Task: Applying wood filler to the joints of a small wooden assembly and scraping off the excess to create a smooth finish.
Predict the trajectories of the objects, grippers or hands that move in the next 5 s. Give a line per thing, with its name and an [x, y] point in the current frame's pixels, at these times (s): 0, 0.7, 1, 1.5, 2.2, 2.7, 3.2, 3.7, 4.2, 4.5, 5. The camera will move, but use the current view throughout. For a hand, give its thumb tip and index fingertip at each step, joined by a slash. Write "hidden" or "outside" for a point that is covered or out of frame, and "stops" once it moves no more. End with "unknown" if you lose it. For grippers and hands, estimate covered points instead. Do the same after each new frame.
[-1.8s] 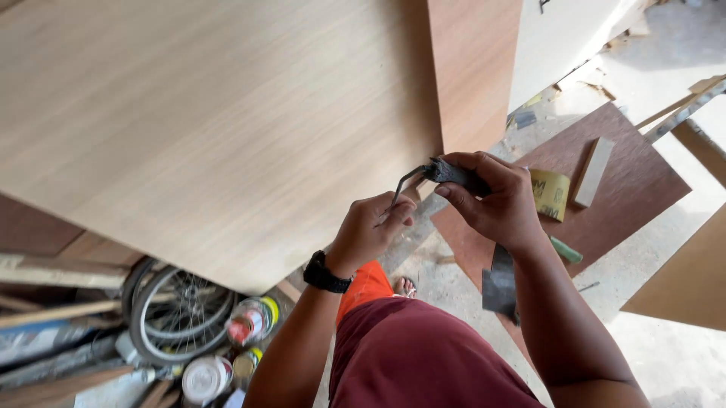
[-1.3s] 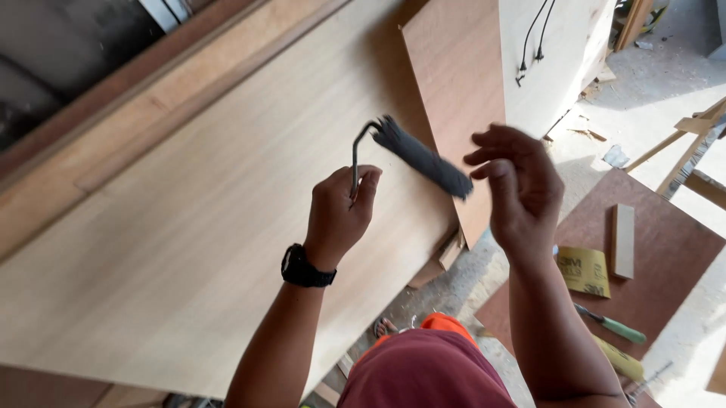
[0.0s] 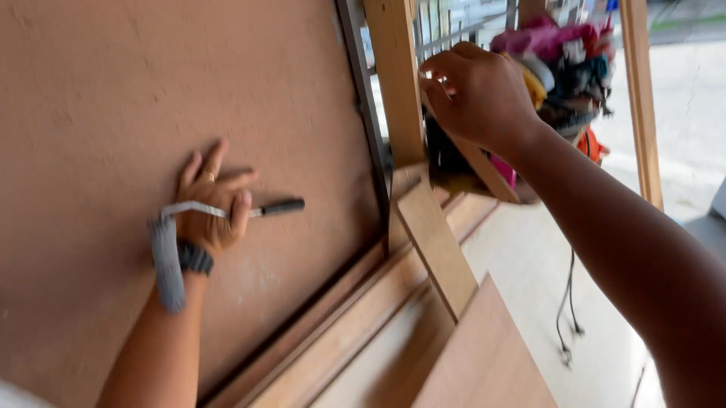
small paint roller with gray sleeve: [210, 211] [213, 223] [214, 218] [220, 210] outside outside hidden hidden hidden hidden hidden
left hand: [248, 195]/[256, 182] [246, 197]/[252, 198] [245, 196]/[250, 201] [249, 191]/[256, 199] outside outside unknown
right hand: [430, 78]/[423, 69] outside outside outside outside unknown

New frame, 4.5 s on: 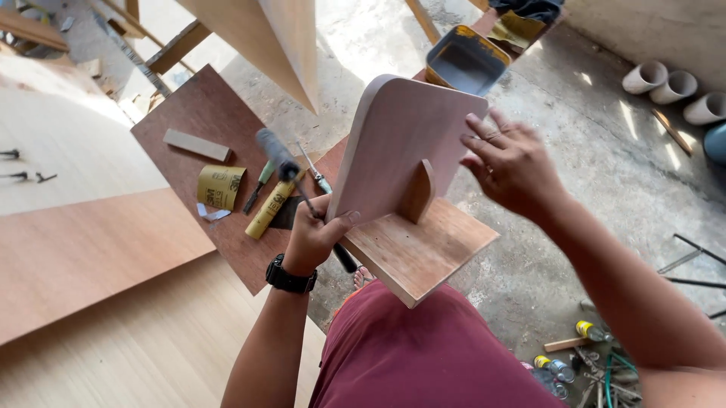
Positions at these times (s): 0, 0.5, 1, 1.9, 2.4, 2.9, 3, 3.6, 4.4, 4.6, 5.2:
small paint roller with gray sleeve: [306, 202] [296, 190] [308, 196] [372, 168] [324, 161] [323, 168] [312, 172] [297, 156] [314, 159] [329, 162] [330, 161]
small wooden shelf assembly: [408, 187] [419, 184] [434, 200] [453, 177] [417, 179] [442, 189] [434, 191] [435, 192] [445, 210] [455, 216] [448, 200]
left hand: [354, 217]/[351, 221] [355, 205]/[359, 196] [368, 209]/[371, 196] [399, 195]/[403, 180] [363, 181]/[363, 179] [367, 192]/[368, 188] [356, 192]/[358, 187] [342, 177]/[347, 171] [355, 189]/[354, 190] [369, 193]/[368, 192] [370, 181]/[370, 177]
right hand: [457, 169]/[461, 149] [493, 232]/[473, 223] [482, 215]/[466, 214] [421, 257]/[400, 221] [516, 214]/[493, 223] [470, 231]/[431, 230] [478, 235]/[442, 236] [480, 218]/[528, 146] [548, 130]/[538, 143] [515, 138]/[523, 150] [519, 174]/[523, 165]

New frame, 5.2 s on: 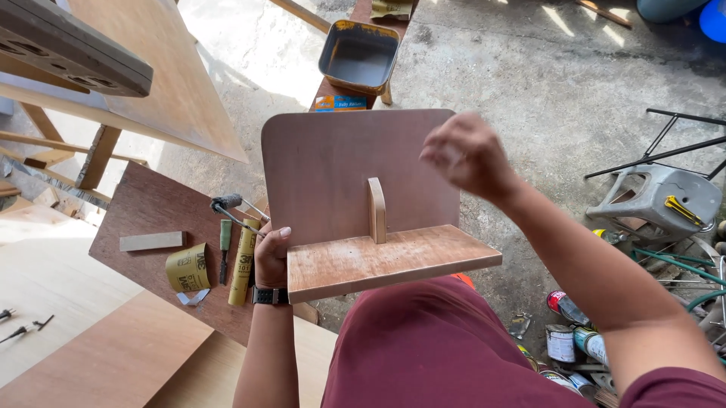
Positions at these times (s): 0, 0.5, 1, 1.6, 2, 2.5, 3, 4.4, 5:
small paint roller with gray sleeve: [244, 226] [246, 205] [262, 194] [281, 184] [280, 182] [288, 185] [282, 187] [194, 287] [145, 231]
small wooden shelf assembly: [374, 207] [382, 194] [397, 192] [413, 190] [412, 186] [409, 182] [407, 181] [260, 226] [230, 238]
left hand: [291, 224]/[291, 220] [294, 214]/[296, 206] [311, 204]/[315, 194] [329, 196]/[330, 190] [327, 192]/[328, 185] [329, 194]/[333, 183] [328, 192]/[331, 183] [208, 279]/[215, 283] [143, 241]/[148, 232]
right hand: [427, 155]/[426, 145] [400, 214]/[404, 209] [413, 215]/[417, 210] [431, 214]/[430, 206] [425, 213]/[421, 214] [415, 210]/[415, 212] [439, 200]/[442, 197] [315, 248]/[293, 234] [262, 275]/[257, 258]

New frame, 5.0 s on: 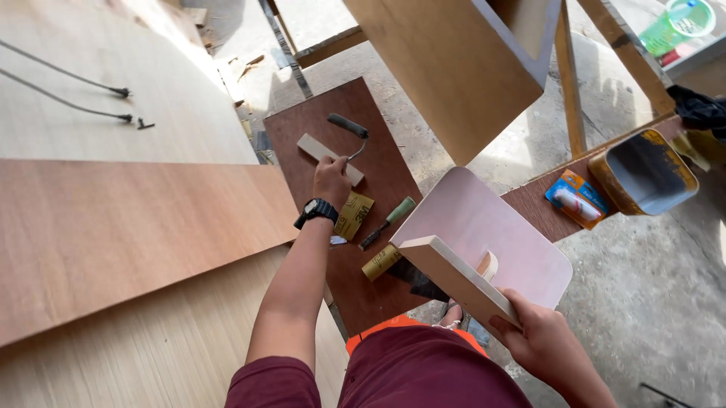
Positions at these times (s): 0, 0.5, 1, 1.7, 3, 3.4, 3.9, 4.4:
small wooden shelf assembly: [480, 258] [501, 266] [530, 267] [528, 293] [534, 289] [513, 286] [523, 283] [531, 284]
yellow sandpaper roll: [382, 261] [382, 261] [418, 233] [394, 207] [349, 190] stops
curled yellow sandpaper sheet: [353, 215] [353, 215] [353, 215] [340, 210] stops
green-handled putty knife: [387, 223] [387, 223] [396, 217] [368, 202] stops
dark rectangular scraper plate: [406, 270] [406, 270] [406, 270] [406, 270] [406, 264] [400, 267] [367, 252] [373, 256]
dark rectangular scraper plate: [430, 286] [430, 286] [430, 286] [430, 286] [438, 285] [433, 284] [402, 269] [403, 266]
left hand: [343, 166]/[349, 160] [349, 160]/[353, 154] [416, 250]/[404, 227] [392, 226]/[378, 211] [441, 314]/[449, 282] [435, 299]/[443, 283] [385, 291]/[394, 277] [465, 253]/[447, 251]
right hand: [499, 322]/[493, 298] [498, 320]/[498, 293] [530, 324]/[540, 301] [534, 350]/[539, 325] [535, 341]/[544, 317] [518, 343]/[522, 318] [514, 332]/[523, 306] [512, 322]/[527, 303]

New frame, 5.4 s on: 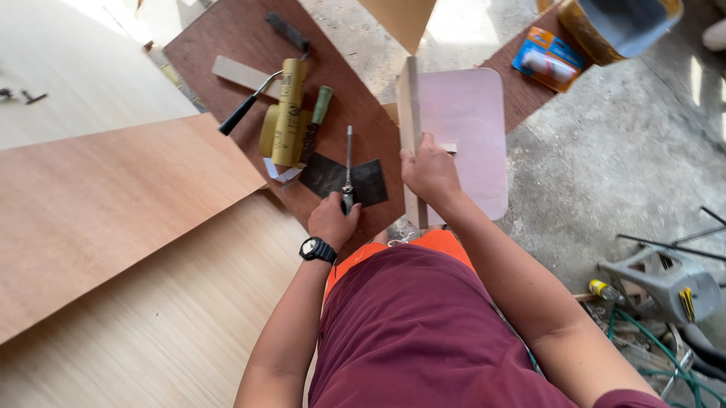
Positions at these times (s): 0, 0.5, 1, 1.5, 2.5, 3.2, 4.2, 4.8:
small wooden shelf assembly: [445, 147] [451, 149] [451, 149] [451, 149] [451, 149] [455, 153] [457, 140] [454, 130]
green-handled putty knife: [315, 122] [320, 118] [338, 130] [341, 133] [492, 192] [487, 187] [458, 182] [462, 176]
left hand: [359, 206]/[342, 204] [324, 146]/[314, 129] [326, 128]/[314, 133] [345, 140]/[333, 139] [491, 197]/[486, 183] [429, 190]/[411, 171] [455, 190]/[423, 170] [450, 171]/[413, 144]
right hand: [404, 154]/[422, 144] [389, 182]/[387, 170] [429, 194]/[424, 190] [437, 197]/[432, 195] [504, 201]/[499, 189] [494, 198]/[482, 183] [467, 201]/[452, 183] [477, 193]/[459, 178]

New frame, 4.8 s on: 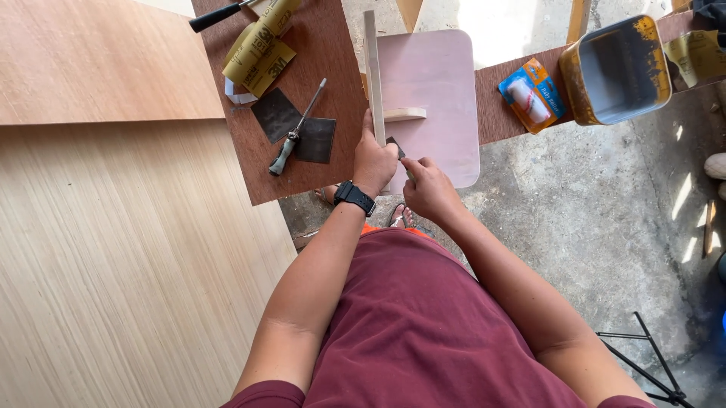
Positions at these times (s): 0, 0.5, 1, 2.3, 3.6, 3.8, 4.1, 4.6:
green-handled putty knife: [405, 162] [405, 159] [403, 155] [397, 149] [401, 153] [403, 150] stops
left hand: [390, 147]/[368, 108] [393, 117]/[372, 106] [384, 90]/[368, 91] stops
right hand: [411, 183]/[401, 163] [411, 183]/[404, 163] [411, 176]/[403, 161] [403, 170]/[396, 155] [408, 173]/[401, 157] [410, 171]/[403, 155] stops

